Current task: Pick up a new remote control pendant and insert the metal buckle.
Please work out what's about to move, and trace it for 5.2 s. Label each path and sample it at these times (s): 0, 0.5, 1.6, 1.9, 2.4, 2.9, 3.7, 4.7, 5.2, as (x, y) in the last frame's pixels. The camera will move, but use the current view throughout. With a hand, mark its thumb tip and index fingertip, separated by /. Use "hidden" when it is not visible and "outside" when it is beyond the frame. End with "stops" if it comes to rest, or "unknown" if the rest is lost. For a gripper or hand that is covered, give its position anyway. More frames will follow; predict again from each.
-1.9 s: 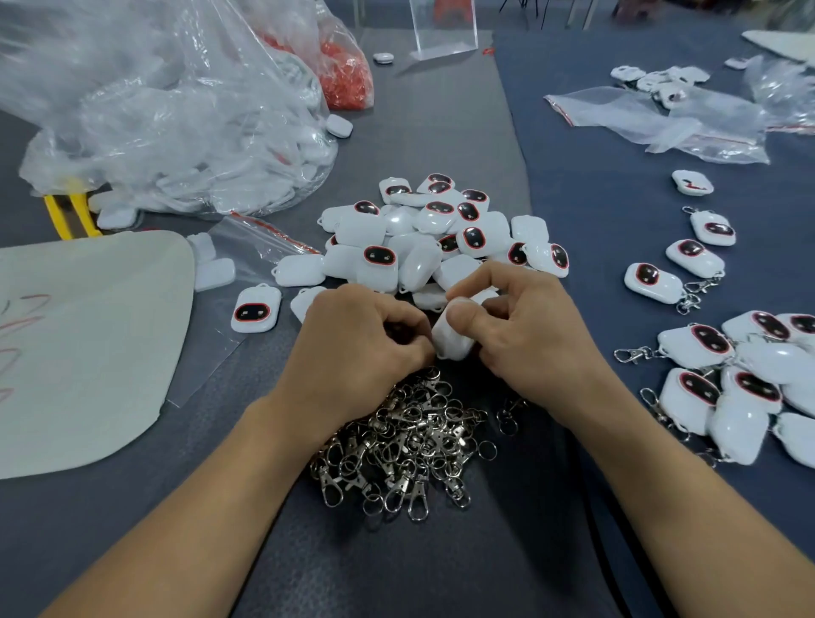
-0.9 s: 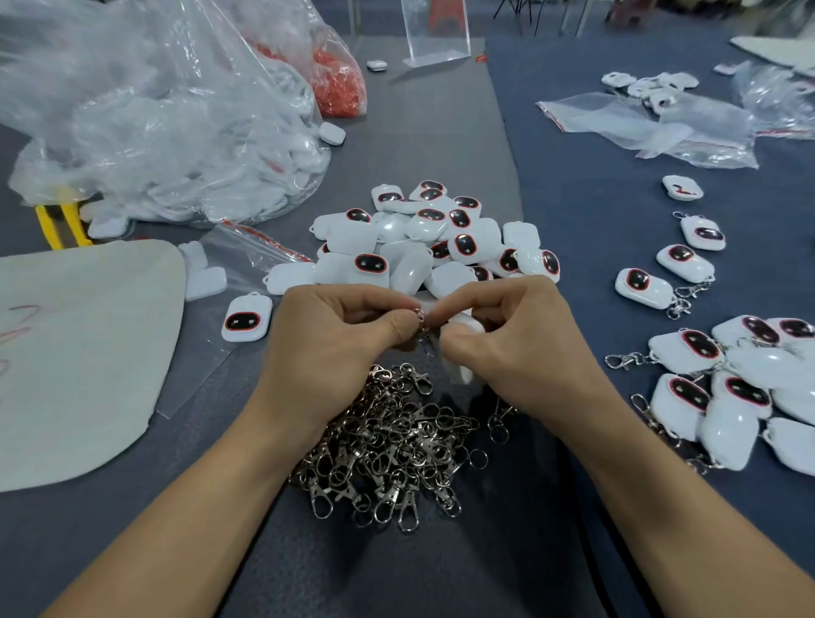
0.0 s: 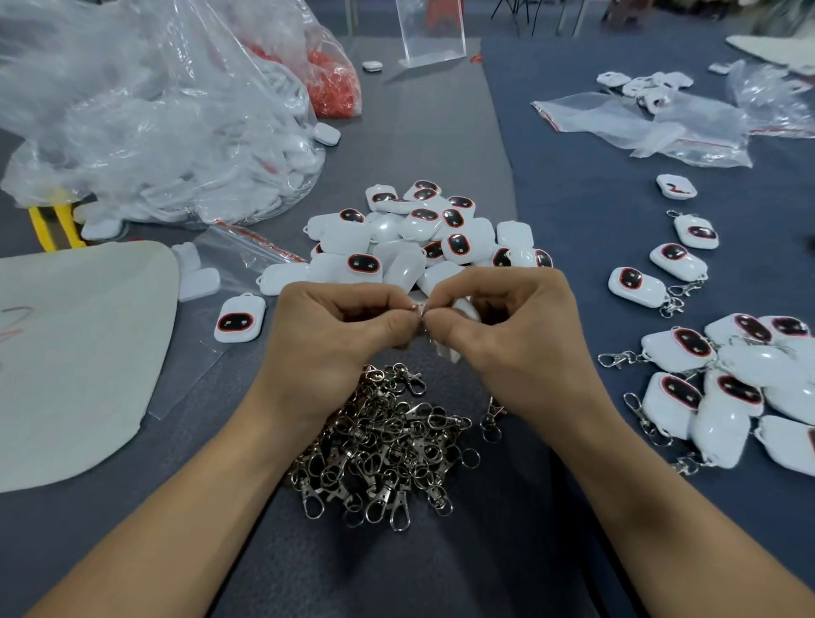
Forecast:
white remote pendant: (461, 321) (464, 330) (453, 318) (448, 306) (433, 324) (436, 332) (450, 315) (449, 329) (451, 308)
metal swivel clasp: (422, 319) (422, 342) (390, 324) (394, 347) hidden hidden (419, 327) (420, 344) (419, 319)
left hand: (417, 324)/(421, 315) (414, 352)/(425, 339) (381, 327)/(393, 326) (418, 354)/(416, 348) (416, 352)/(425, 339) (415, 354)/(423, 338) (434, 321)/(425, 308) (433, 360)/(424, 356) (440, 342)/(425, 339)
right hand: (423, 319)/(427, 317) (434, 332)/(431, 340) (444, 293)/(436, 288) (459, 316)/(442, 292) (443, 321)/(415, 299) (441, 336)/(424, 327) (458, 321)/(447, 307) (451, 329)/(439, 316) (458, 325)/(448, 296)

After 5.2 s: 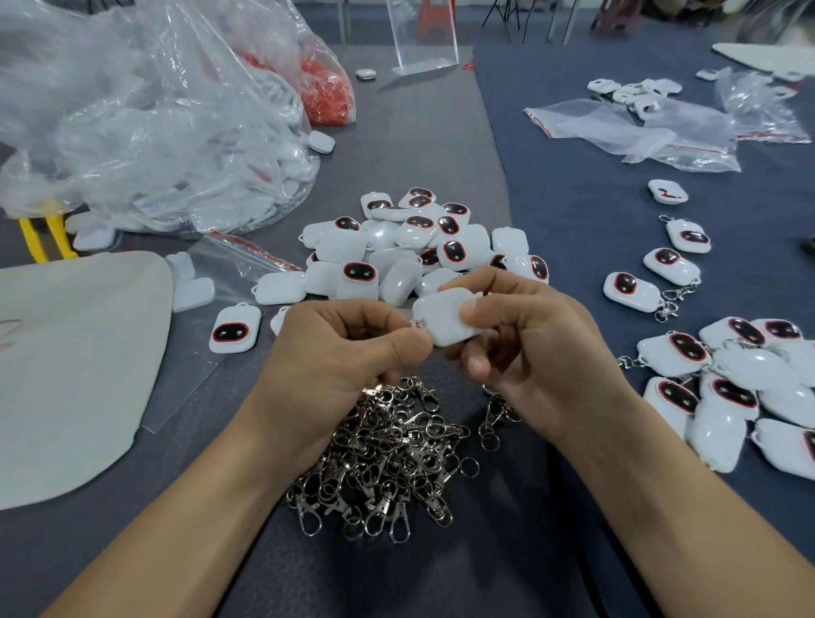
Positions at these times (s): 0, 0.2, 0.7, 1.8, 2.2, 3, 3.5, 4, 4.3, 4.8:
white remote pendant: (447, 316) (446, 311) (471, 323) (464, 344) (461, 343) (468, 342) (433, 338) (434, 340) (433, 345) (436, 352)
metal swivel clasp: (415, 327) (413, 326) (418, 323) (423, 354) (422, 353) (412, 345) (394, 360) (412, 370) stops
left hand: (437, 351)/(422, 347) (443, 355)/(422, 345) (415, 342)/(410, 328) (420, 365)/(424, 356) (422, 358)/(426, 354) (396, 343)/(395, 349) (407, 377)/(433, 335) (406, 376)/(421, 367) (407, 372)/(418, 370) (404, 374)/(411, 366)
right hand: (455, 333)/(445, 304) (457, 320)/(449, 294) (466, 301)/(464, 308) (429, 338)/(420, 342) (426, 336)/(422, 339) (432, 312)/(435, 321) (449, 334)/(426, 326) (451, 333)/(421, 325) (451, 334)/(421, 325) (449, 345)/(425, 341)

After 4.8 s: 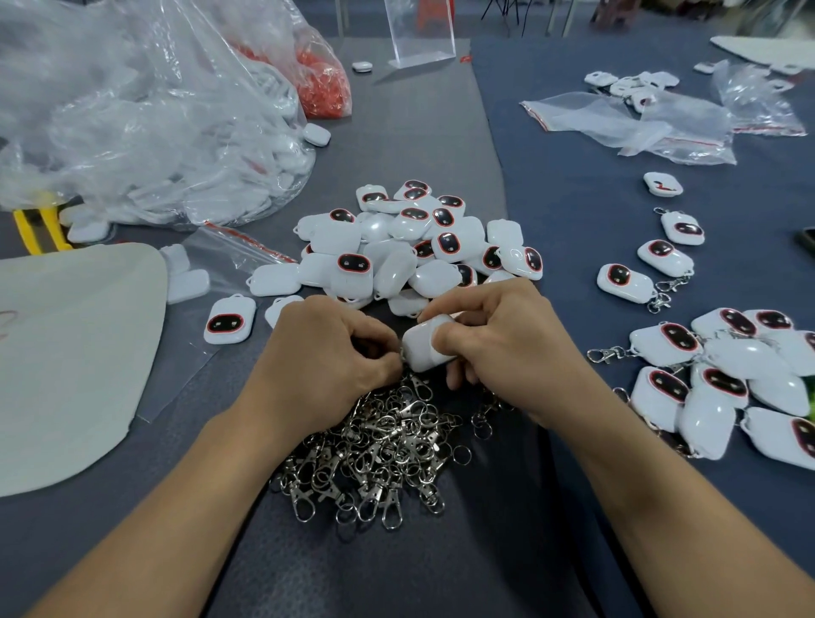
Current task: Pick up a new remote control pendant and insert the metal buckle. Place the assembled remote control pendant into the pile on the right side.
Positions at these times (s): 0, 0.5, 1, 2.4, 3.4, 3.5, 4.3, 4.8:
white remote pendant: (429, 343) (438, 320) (424, 307) (431, 295) hidden hidden (608, 321) (608, 321)
metal swivel clasp: (405, 361) (407, 339) (397, 341) (405, 305) hidden hidden (613, 360) (613, 360)
white remote pendant: hidden hidden (510, 286) (510, 286) (510, 286) (510, 286) (439, 286) (465, 307)
left hand: (398, 364)/(404, 356) (420, 336)/(412, 329) (406, 330)/(405, 321) (412, 309)/(423, 323) (420, 339)/(418, 336) (430, 347)/(419, 342) (395, 313)/(398, 309) (393, 323)/(406, 300)
right hand: (442, 336)/(418, 332) (447, 319)/(426, 311) (432, 308)/(417, 295) (439, 294)/(422, 278) (572, 308)/(562, 320) (563, 300)/(542, 298) (429, 304)/(427, 282) (412, 320)/(412, 313)

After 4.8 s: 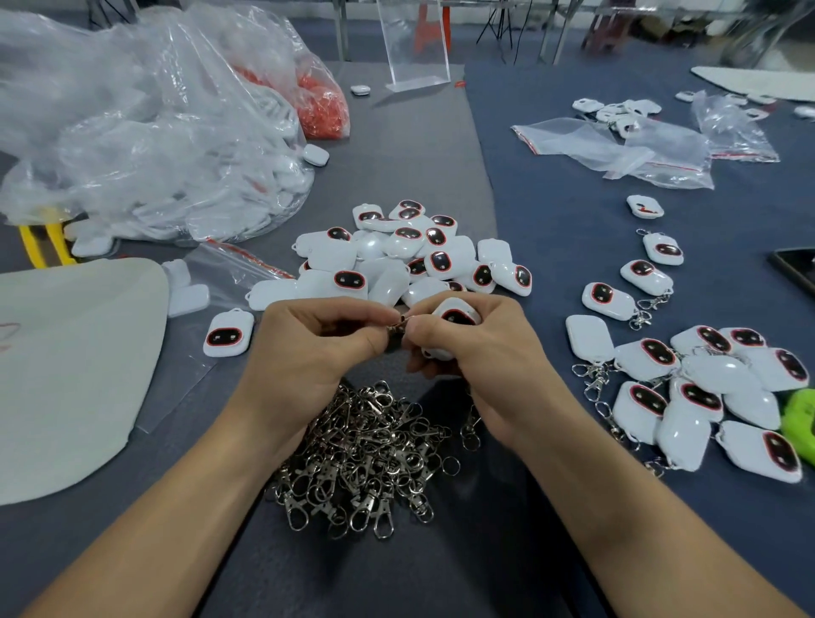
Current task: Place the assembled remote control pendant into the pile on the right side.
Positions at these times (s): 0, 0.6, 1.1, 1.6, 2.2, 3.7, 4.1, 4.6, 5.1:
white remote pendant: (452, 324) (470, 315) (455, 329) (466, 318) (454, 323) (461, 312) (453, 314) (428, 336) (423, 338)
metal swivel clasp: (400, 329) (406, 321) (400, 350) (408, 335) (402, 336) (378, 357) (396, 366) hidden hidden
left hand: (386, 337)/(398, 315) (393, 332)/(390, 314) (394, 338)/(409, 324) (403, 345)/(413, 317) (400, 339)/(403, 324) (388, 370)/(383, 370) (410, 375)/(410, 367) (404, 375)/(410, 363) (401, 371)/(411, 364)
right hand: (403, 335)/(403, 329) (419, 337)/(426, 323) (403, 336)/(406, 342) (408, 328)/(410, 328) (403, 335)/(402, 333) (446, 316)/(443, 296) (437, 313)/(435, 298) (427, 329)/(431, 314) (422, 333)/(426, 315)

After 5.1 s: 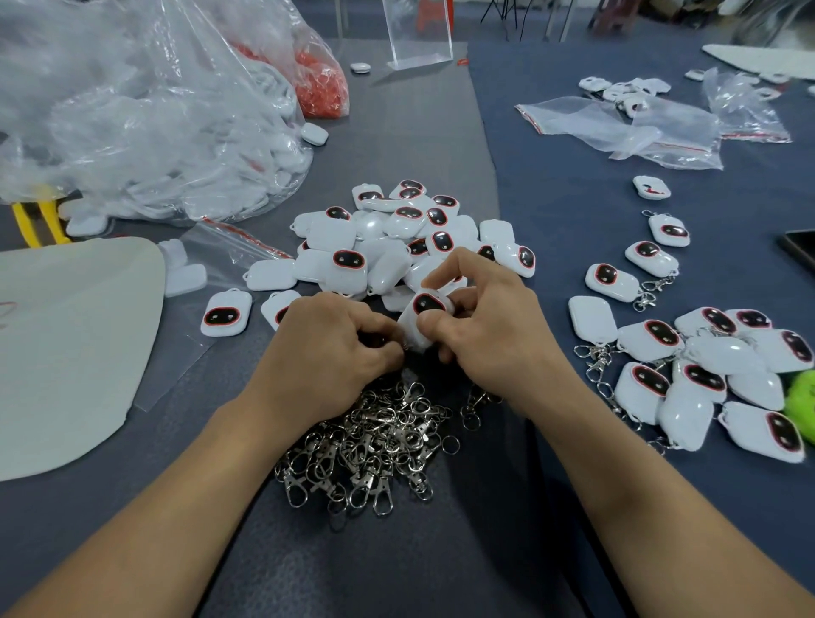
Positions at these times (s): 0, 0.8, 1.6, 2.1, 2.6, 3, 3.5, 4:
white remote pendant: (424, 317) (436, 304) (430, 294) (414, 297) (430, 286) (434, 282) (406, 291) (432, 283)
metal swivel clasp: hidden (409, 331) (402, 308) (387, 319) (401, 306) (408, 298) hidden hidden
left hand: (401, 351)/(411, 344) (406, 326)/(405, 306) (412, 312)/(407, 312) (391, 329)/(390, 337) (406, 312)/(419, 304) (417, 302)/(429, 299) (393, 341)/(385, 353) (414, 313)/(413, 338)
right hand: (422, 313)/(427, 294) (432, 305)/(442, 287) (423, 294)/(431, 278) (409, 302)/(426, 277) (424, 289)/(443, 269) (432, 287)/(438, 271) (397, 299)/(401, 283) (432, 280)/(445, 267)

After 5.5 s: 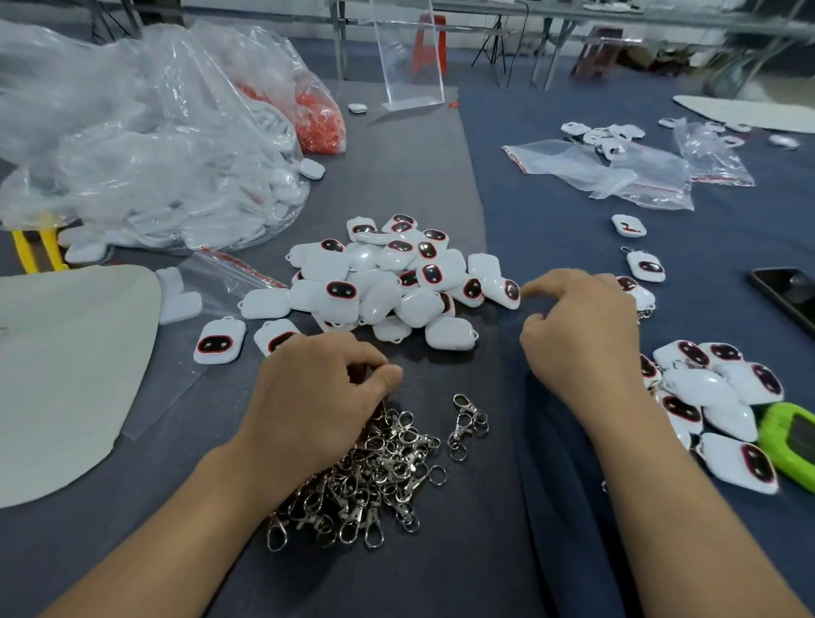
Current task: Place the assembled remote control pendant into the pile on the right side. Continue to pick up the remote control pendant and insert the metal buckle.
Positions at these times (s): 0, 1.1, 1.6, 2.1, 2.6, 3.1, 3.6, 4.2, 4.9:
white remote pendant: (500, 291) (452, 322) (441, 342) (442, 348) (441, 345) (431, 344) (441, 341) stops
metal swivel clasp: hidden (427, 381) (363, 336) (382, 345) (388, 357) (378, 350) (389, 353) (398, 349) (397, 354)
left hand: (403, 362)/(393, 363) (420, 392)/(430, 369) (358, 345)/(369, 316) (370, 353)/(383, 329) (389, 348)/(392, 331) (379, 345)/(378, 345) (385, 341)/(387, 343) (404, 352)/(397, 331) (394, 359)/(399, 346)
right hand: (539, 318)/(517, 297) (440, 333)/(461, 330) (425, 359)/(447, 358) (393, 346)/(386, 344) (391, 348)/(392, 352) (382, 341)/(378, 342) (395, 340)/(390, 345) stops

